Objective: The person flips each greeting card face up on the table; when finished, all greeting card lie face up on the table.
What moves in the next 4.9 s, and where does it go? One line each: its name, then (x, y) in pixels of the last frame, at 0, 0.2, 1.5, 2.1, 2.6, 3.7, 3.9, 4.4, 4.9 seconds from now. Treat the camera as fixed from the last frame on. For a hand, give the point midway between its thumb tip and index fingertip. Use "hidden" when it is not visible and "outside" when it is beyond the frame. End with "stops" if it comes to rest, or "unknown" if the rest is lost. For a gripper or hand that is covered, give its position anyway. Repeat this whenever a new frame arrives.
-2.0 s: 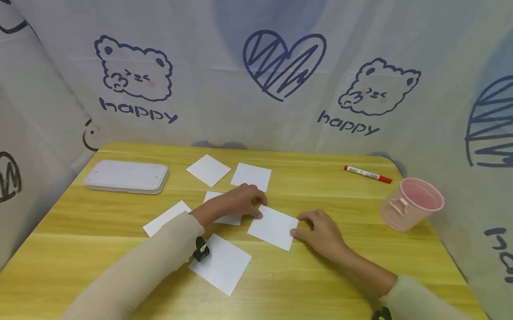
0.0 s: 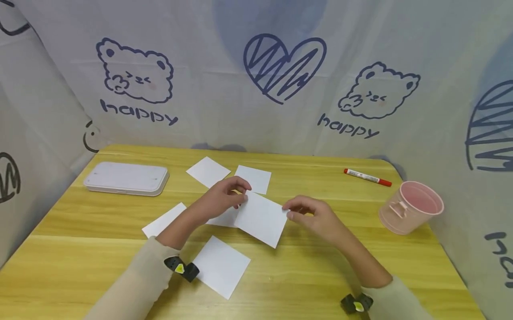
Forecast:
white greeting card with red calligraphy: (261, 219) (260, 219) (270, 198) (276, 222) (297, 213) (316, 195) stops
left hand: (249, 192) (247, 191) (250, 188) (263, 203) (270, 197) (295, 179) (295, 178) (293, 174) (251, 164)
right hand: (282, 209) (279, 209) (297, 189) (286, 197) (306, 191) (324, 180) (323, 179) (324, 175) (292, 171)

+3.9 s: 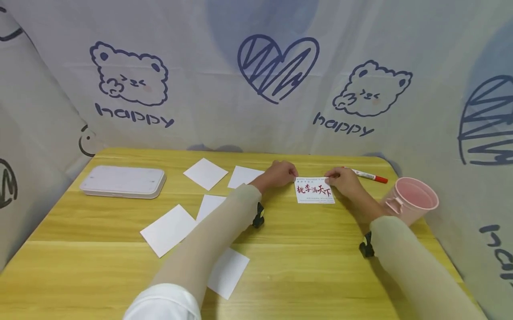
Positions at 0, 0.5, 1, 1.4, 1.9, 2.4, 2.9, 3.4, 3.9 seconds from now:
white greeting card with red calligraphy: (244, 177) (244, 177) (244, 177) (244, 177) (247, 180) (248, 182) (250, 180) (261, 190) (266, 209)
left hand: (292, 177) (290, 173) (248, 164) (239, 166) (239, 167) (237, 169) (240, 165) (248, 174) (251, 190)
right hand: (320, 178) (320, 173) (288, 171) (268, 170) (261, 174) (263, 174) (265, 170) (276, 174) (283, 192)

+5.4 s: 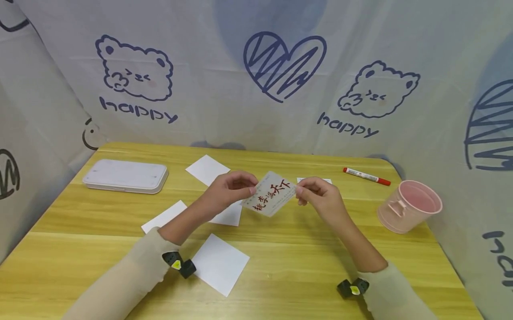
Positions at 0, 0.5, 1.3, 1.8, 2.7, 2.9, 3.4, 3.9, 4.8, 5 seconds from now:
white greeting card with red calligraphy: (270, 195) (269, 209) (315, 226) (329, 228) stops
white greeting card with red calligraphy: (228, 214) (228, 214) (228, 214) (228, 214) (228, 214) (228, 214) (228, 214) (214, 211) (216, 207) (219, 205)
left hand: (255, 186) (263, 192) (290, 206) (302, 207) (290, 192) (271, 187) (227, 186) (207, 188) (209, 189) (212, 185)
right hand: (293, 188) (284, 188) (325, 204) (334, 207) (333, 199) (324, 195) (269, 194) (240, 196) (239, 193) (242, 191)

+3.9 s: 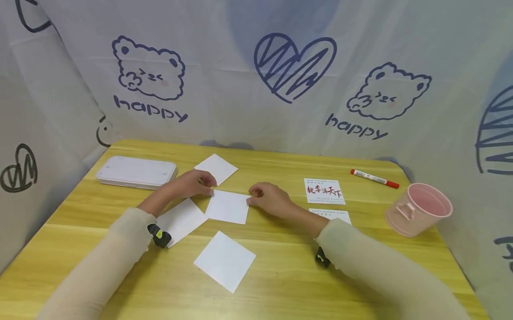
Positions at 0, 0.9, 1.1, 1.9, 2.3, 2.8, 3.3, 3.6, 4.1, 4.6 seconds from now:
white greeting card with red calligraphy: (228, 206) (230, 203) (233, 201) (261, 202) (261, 205) (282, 187) (279, 179) (277, 186) (282, 190) (284, 192)
left hand: (216, 187) (217, 187) (220, 183) (241, 182) (245, 186) (250, 183) (249, 180) (250, 183) (258, 179) (266, 176)
right hand: (247, 195) (247, 192) (250, 189) (278, 192) (280, 194) (299, 179) (298, 180) (293, 173) (290, 171) (296, 175)

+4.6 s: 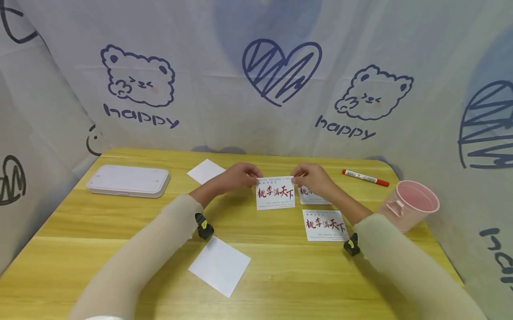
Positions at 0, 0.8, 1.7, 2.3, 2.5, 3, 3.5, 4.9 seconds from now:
white birthday greeting card: (206, 172) (206, 172) (206, 172) (206, 172) (206, 172) (210, 173) (210, 174) (233, 184)
left hand: (259, 179) (262, 177) (260, 178) (219, 166) (204, 167) (192, 170) (196, 171) (218, 174)
right hand: (288, 177) (288, 178) (286, 178) (252, 171) (237, 172) (224, 172) (225, 173) (249, 180)

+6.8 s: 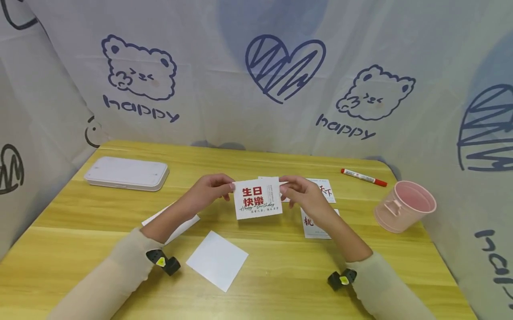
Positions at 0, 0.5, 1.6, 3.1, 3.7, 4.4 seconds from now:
white birthday greeting card: (257, 197) (269, 211) (279, 220) stops
left hand: (235, 186) (248, 194) (260, 204) (216, 232) stops
right hand: (277, 183) (281, 191) (289, 205) (243, 251) (243, 250) (243, 246)

